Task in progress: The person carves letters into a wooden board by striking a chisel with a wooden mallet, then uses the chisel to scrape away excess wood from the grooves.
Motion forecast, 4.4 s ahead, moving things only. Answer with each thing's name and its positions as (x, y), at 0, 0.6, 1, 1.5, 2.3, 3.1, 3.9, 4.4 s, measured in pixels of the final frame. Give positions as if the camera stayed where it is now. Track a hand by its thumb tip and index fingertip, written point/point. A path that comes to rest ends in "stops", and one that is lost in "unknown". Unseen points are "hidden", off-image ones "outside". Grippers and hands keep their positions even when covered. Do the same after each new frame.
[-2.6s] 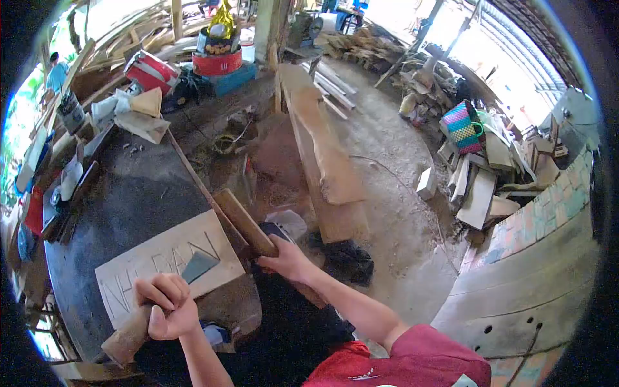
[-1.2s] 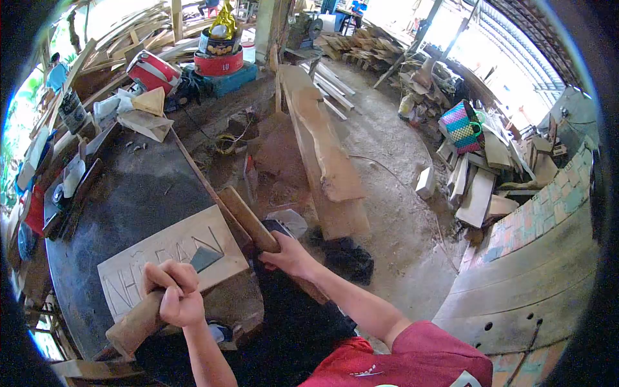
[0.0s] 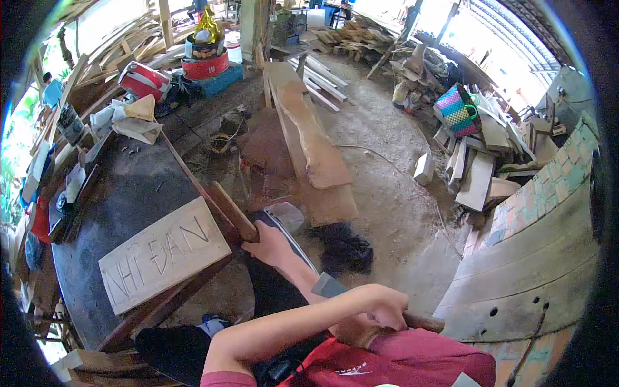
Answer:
wide chisel with wooden handle: (377, 309) (375, 310) (378, 313) (375, 310) (374, 310) (125, 230) (141, 275) (145, 272)
left hand: (397, 330)/(382, 325) (395, 335)/(379, 329) (395, 341)/(381, 333) (399, 342)/(377, 330) (393, 338)/(378, 329) (133, 246)/(164, 233) (108, 309)/(133, 287) (117, 311)/(139, 286)

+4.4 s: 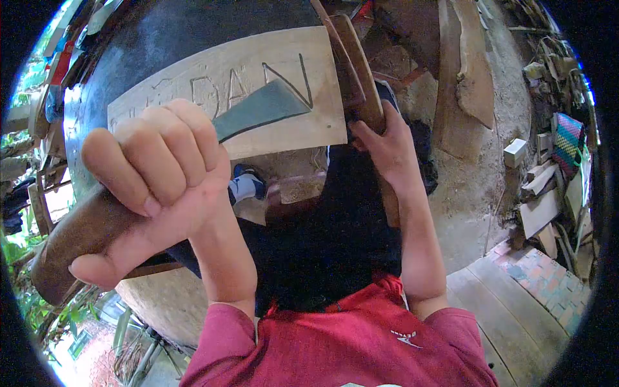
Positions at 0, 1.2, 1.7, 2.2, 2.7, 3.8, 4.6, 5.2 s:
wide chisel with wooden handle: (157, 170) (144, 180) (127, 201) (129, 206) (130, 194) (142, 195) (143, 201) (142, 203)
left hand: (91, 295)/(138, 208) (93, 298)/(146, 198) (113, 270)/(156, 194) (122, 264)/(160, 190) (104, 263)/(149, 192) (109, 279)/(152, 200) (116, 292)/(155, 207) (126, 297)/(159, 210)

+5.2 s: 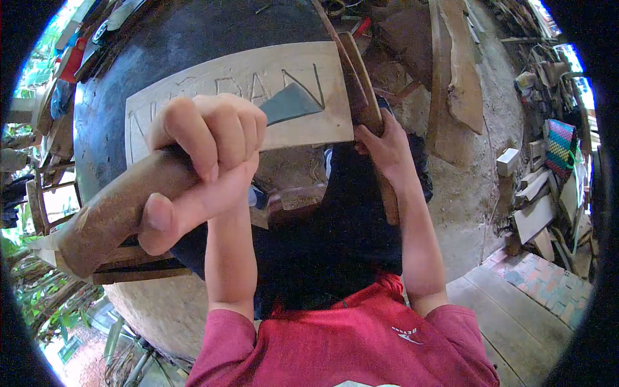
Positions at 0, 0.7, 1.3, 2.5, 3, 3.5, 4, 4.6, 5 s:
wide chisel with wooden handle: (189, 157) (183, 151) (181, 152) (194, 128) (228, 99) (230, 107) (231, 115) (226, 112) (228, 101)
left hand: (154, 248)/(200, 169) (132, 220)/(191, 162) (146, 215)/(196, 158) (228, 132)/(222, 138) (260, 89)/(266, 86) (258, 85)/(259, 98) (227, 89)/(267, 87) (248, 92)/(253, 96) (259, 78)/(269, 86)

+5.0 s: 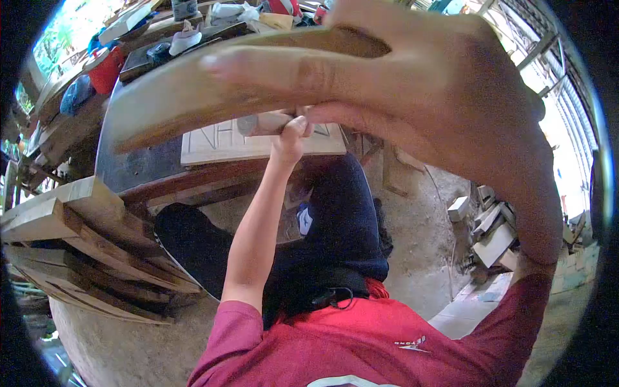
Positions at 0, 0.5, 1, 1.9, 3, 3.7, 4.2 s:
wide chisel with wooden handle: (282, 123) (267, 137) (272, 129) (304, 117) (306, 122) (304, 122) (301, 119)
flat wooden mallet: (314, 63) (333, 94) (318, 54) (384, 154) (364, 157) (361, 145) (360, 145)
left hand: (304, 113)/(307, 119) (302, 129)/(308, 122) (302, 129)/(299, 128) (308, 125)/(301, 131) (312, 122)/(302, 131) (310, 125)/(299, 133) (310, 122)/(297, 129)
right hand: (343, 112)/(245, 80) (344, 119)/(275, 83) (347, 116)/(296, 65) (383, 163)/(387, 149) (363, 167)/(368, 147) (367, 167)/(370, 139) (366, 168)/(370, 140)

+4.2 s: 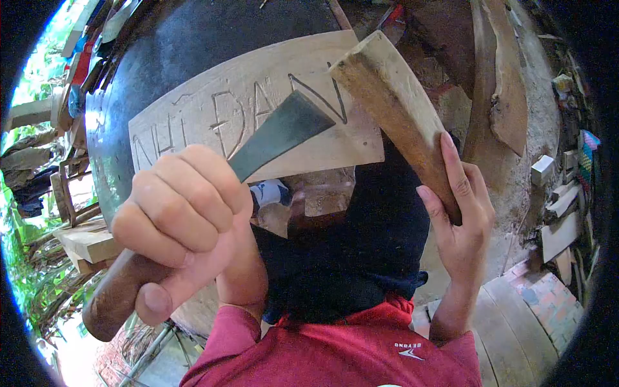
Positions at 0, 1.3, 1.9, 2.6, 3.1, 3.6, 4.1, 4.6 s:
wide chisel with wooden handle: (195, 200) (189, 177) (189, 175) (190, 180) (187, 174) (185, 178) (177, 185) (174, 185)
left hand: (158, 316)/(178, 259) (136, 286)/(161, 237) (135, 288)/(160, 236) (143, 288)/(167, 240) (139, 281)/(163, 236) (144, 274)/(167, 234) (140, 268)/(167, 232) (146, 268)/(168, 230)

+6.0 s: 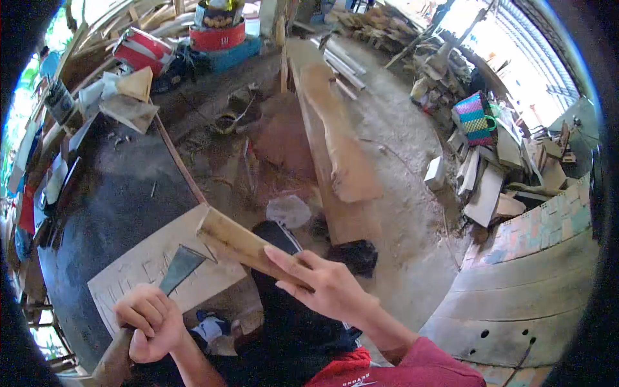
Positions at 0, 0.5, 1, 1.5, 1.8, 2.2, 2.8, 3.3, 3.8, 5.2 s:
wide chisel with wooden handle: (147, 308) (146, 314) (147, 314) (147, 314) (147, 315) (146, 316) (147, 317) (151, 293) hidden (127, 305)
flat wooden mallet: (276, 263) (276, 265) (277, 266) (278, 265) (277, 265) (277, 265) (272, 265) (125, 348) hidden hidden
left hand: (139, 333)/(146, 329) (142, 333)/(148, 328) (141, 331)/(148, 328) (140, 333)/(148, 328) (140, 333)/(148, 328) (141, 332)/(148, 327) (158, 320)/(156, 314) (164, 290)/(164, 279) (173, 254)/(168, 234) (145, 301)/(151, 302)
right hand: (283, 285)/(270, 248) (282, 288)/(270, 250) (282, 288)/(271, 249) (282, 288)/(270, 250) (283, 288)/(270, 250) (282, 289)/(270, 250) (284, 285)/(263, 250) outside unknown

